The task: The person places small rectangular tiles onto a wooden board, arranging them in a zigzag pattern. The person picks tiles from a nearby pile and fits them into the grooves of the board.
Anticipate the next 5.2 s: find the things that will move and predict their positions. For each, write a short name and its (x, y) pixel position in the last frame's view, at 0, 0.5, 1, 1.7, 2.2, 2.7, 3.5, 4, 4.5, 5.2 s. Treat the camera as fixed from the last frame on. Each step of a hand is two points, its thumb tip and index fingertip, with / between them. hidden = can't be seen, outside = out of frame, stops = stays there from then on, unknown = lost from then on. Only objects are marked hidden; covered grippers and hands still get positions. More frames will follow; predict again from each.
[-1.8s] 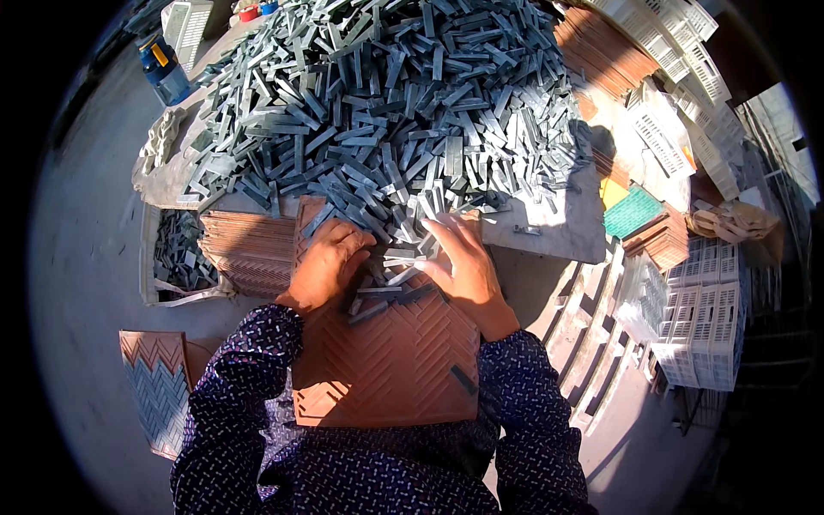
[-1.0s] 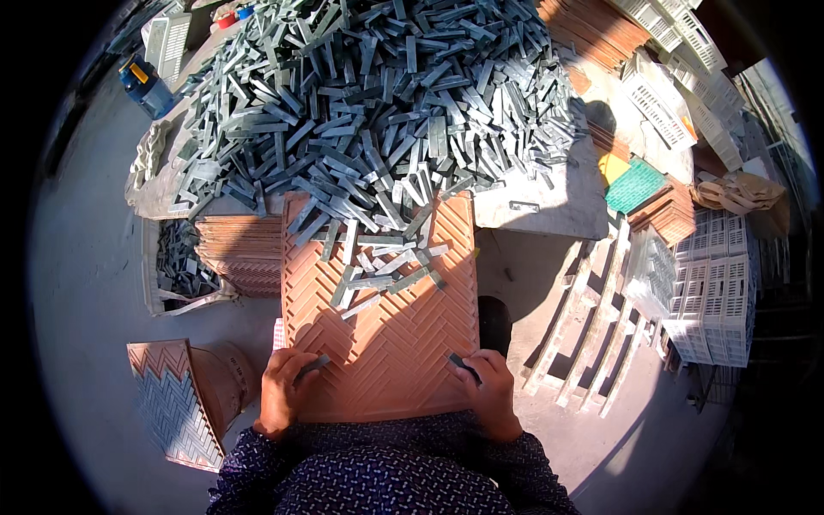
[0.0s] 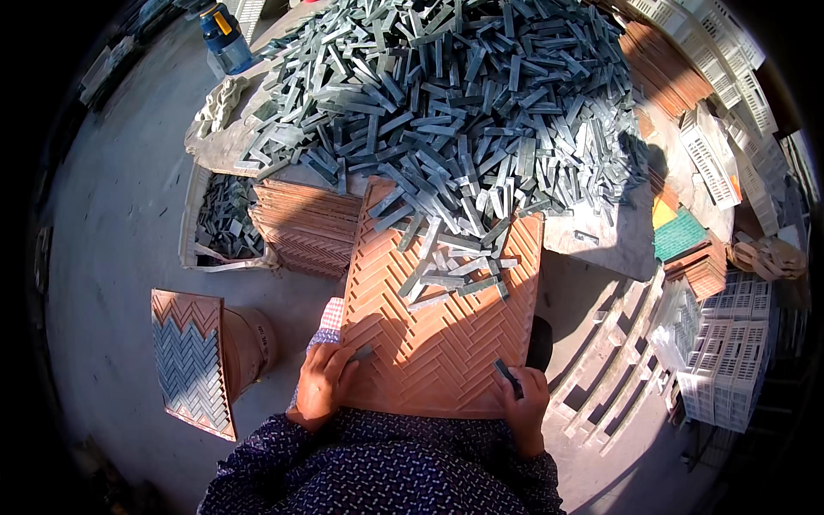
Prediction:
light grey rectangular tile: (429, 303) (429, 303) (429, 303) (429, 303) (429, 303) (433, 300) (387, 365) (359, 364) (355, 363) hidden
dark grey rectangular tile: (498, 282) (498, 282) (498, 282) (498, 282) (498, 282) (502, 289) (425, 379) (394, 374) (391, 361) (389, 363)
left hand: (352, 367)/(351, 352) (356, 359)/(354, 347) (349, 361)/(351, 345) (346, 363)/(358, 342) (346, 364)/(357, 342) (414, 313)/(417, 300) (371, 378)/(374, 364) (348, 378)/(345, 361) (351, 373)/(343, 355) (203, 242)/(211, 241)
right hand: (504, 382)/(513, 370) (499, 382)/(508, 372) (497, 380)/(507, 371) (500, 380)/(508, 371) (495, 372)/(505, 359) (503, 296)/(511, 285) (431, 388)/(434, 377) (398, 386)/(403, 374) (392, 370)/(400, 354) (445, 338)/(450, 326)

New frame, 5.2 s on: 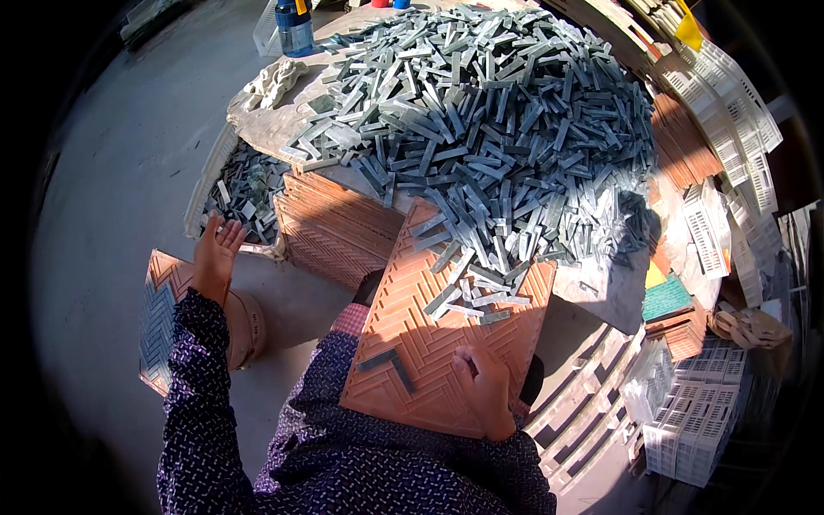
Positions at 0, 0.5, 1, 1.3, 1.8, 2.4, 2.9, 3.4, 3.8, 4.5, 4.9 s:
grey rectangular tile: hidden (472, 319) (470, 376) (453, 390) (444, 378) (448, 377) (464, 375) stops
dark grey rectangular tile: hidden hidden hidden (397, 325) (373, 341) (418, 368) (464, 394) (452, 391) (446, 383) (455, 389) (455, 389)
light grey rectangular tile: hidden (481, 315) (481, 315) (481, 315) (481, 315) (481, 315) (481, 315) (481, 315) (481, 315) (491, 325) (487, 334)
grey-green rectangular tile: (494, 317) (494, 317) (494, 317) (494, 317) (494, 317) (494, 317) (494, 317) (494, 317) (494, 317) (490, 384) (499, 385)
left hand: (231, 215)/(238, 216) (430, 313)/(433, 292) (420, 323)/(422, 299) (383, 334)/(385, 315) (355, 349)/(357, 334) (397, 374)/(404, 359) (426, 388)/(428, 373) (423, 385)/(428, 371) (426, 382)/(432, 366) (415, 335)/(419, 316) (410, 335)/(416, 318)
right hand: (455, 359)/(462, 349) (466, 333)/(472, 325) (463, 388)/(469, 376) (449, 401)/(452, 385) (452, 378)/(447, 370) (449, 381)/(449, 359) (462, 407)/(471, 394) (447, 402)/(457, 389) (451, 395)/(458, 379) (485, 388)/(479, 381) (495, 391)/(495, 378)

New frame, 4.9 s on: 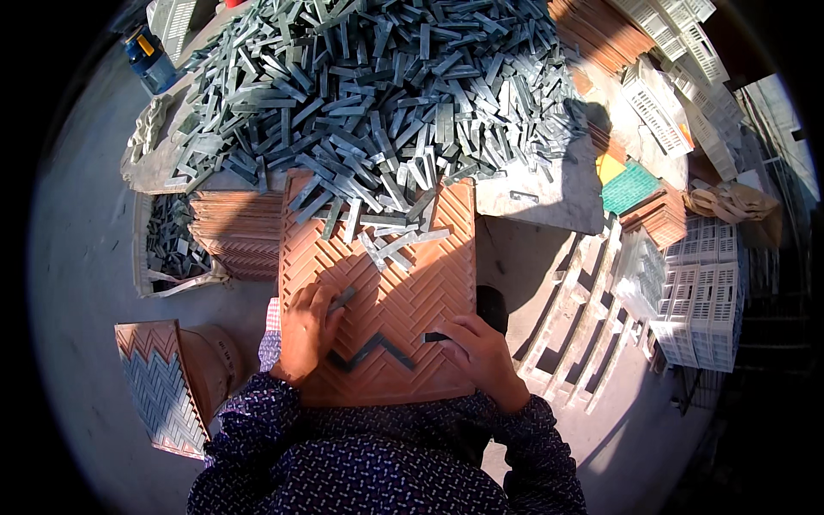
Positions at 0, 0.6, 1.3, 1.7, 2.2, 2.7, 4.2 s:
light grey rectangular tile: (341, 300) (340, 300) (364, 300) (410, 328) (422, 331) (429, 334) (431, 328)
grey-green rectangular tile: (438, 337) (423, 352) stops
grey rectangular tile: (433, 234) (433, 234) (432, 249) (467, 326) (453, 337) stops
left hand: (336, 313)/(334, 293) (336, 312)/(332, 295) (348, 312)/(352, 294) (396, 340)/(396, 326) (406, 339)/(408, 330) (413, 356)/(420, 332) (413, 354)/(424, 326)
right hand: (444, 343)/(439, 329) (439, 345)/(430, 337) (444, 263)/(446, 245) (474, 330)/(458, 331) (463, 343)/(461, 334) (459, 352)/(461, 338) (446, 326)/(449, 323)

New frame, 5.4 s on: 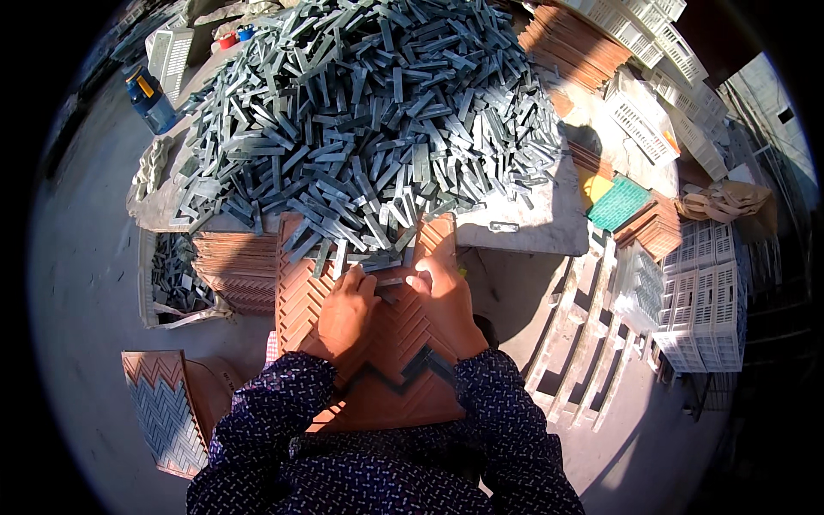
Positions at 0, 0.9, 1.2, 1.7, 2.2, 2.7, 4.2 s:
grey rectangular tile: (397, 274) (363, 373) (364, 375) (362, 374) hidden hidden hidden
grey rectangular tile: hidden hidden hidden hidden (405, 289) (448, 335) (438, 350)
grey rectangular tile: hidden hidden hidden hidden hidden (401, 295) (419, 346)
left hand: (377, 301)/(377, 281) (360, 391)/(354, 377) (359, 391)/(354, 375) (356, 390)/(356, 373) (373, 305)/(377, 291) (390, 298)/(390, 289) (406, 362)/(414, 338)
right hand: (413, 283)/(423, 269) (370, 372)/(368, 365) (370, 375)/(368, 366) (369, 367)/(368, 358) (410, 295)/(407, 284) (454, 340)/(450, 330) (452, 361)/(449, 345)

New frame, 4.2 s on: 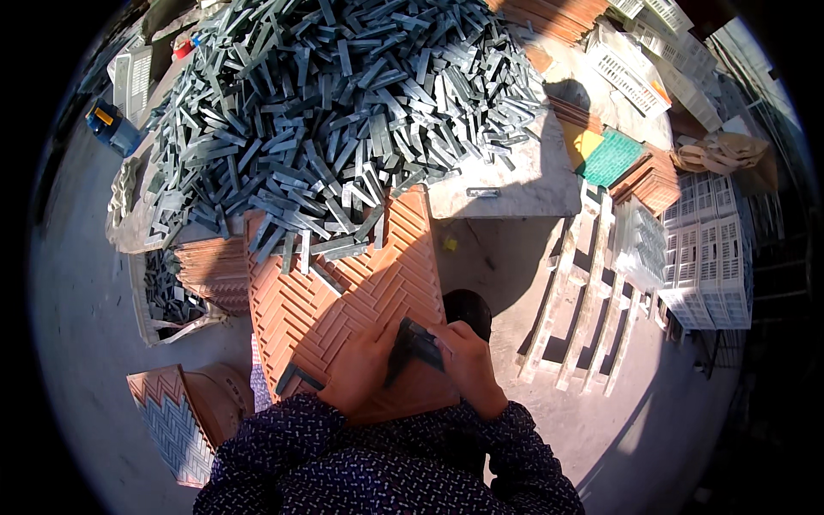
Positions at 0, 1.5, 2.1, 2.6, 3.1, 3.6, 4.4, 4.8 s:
grey rectangular tile: (327, 279) (327, 279) (327, 279) (327, 279) (334, 288) (349, 292) (391, 310) (394, 306)
grey rectangular tile: hidden hidden hidden hidden hidden (401, 253) (420, 306) (420, 305)
left hand: (391, 349)/(397, 323) (387, 342)/(386, 330) (387, 341)/(387, 324) (390, 340)/(393, 324) (334, 301)/(336, 277) (327, 302)/(334, 284) (384, 325)/(382, 312) (385, 322)/(387, 307)
right hand: (440, 343)/(434, 327) (430, 328)/(433, 315) (432, 330)/(435, 319) (435, 331)/(434, 319) (410, 297)/(408, 283) (404, 260)/(400, 241) (429, 316)/(429, 302) (428, 301)/(428, 287)

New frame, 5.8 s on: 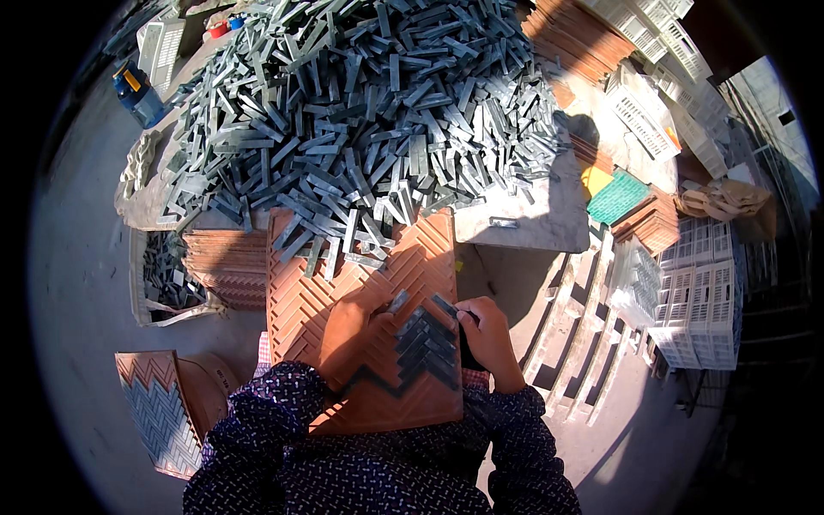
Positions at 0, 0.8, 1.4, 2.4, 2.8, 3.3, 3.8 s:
grey rectangular tile: hidden hidden hidden (377, 233) (431, 288) (443, 306) (439, 304)
left hand: (386, 318)/(386, 298) (387, 328)/(394, 310) (397, 324)/(401, 307) (349, 271)/(358, 251) (354, 271)/(365, 253) (375, 314)/(382, 293) (386, 315)/(392, 293)
right hand: (458, 312)/(456, 304) (443, 316)/(443, 311) (440, 321)/(443, 312) (377, 245)/(379, 226) (441, 298)/(439, 289) (449, 315)/(452, 304) (441, 310)/(445, 303)

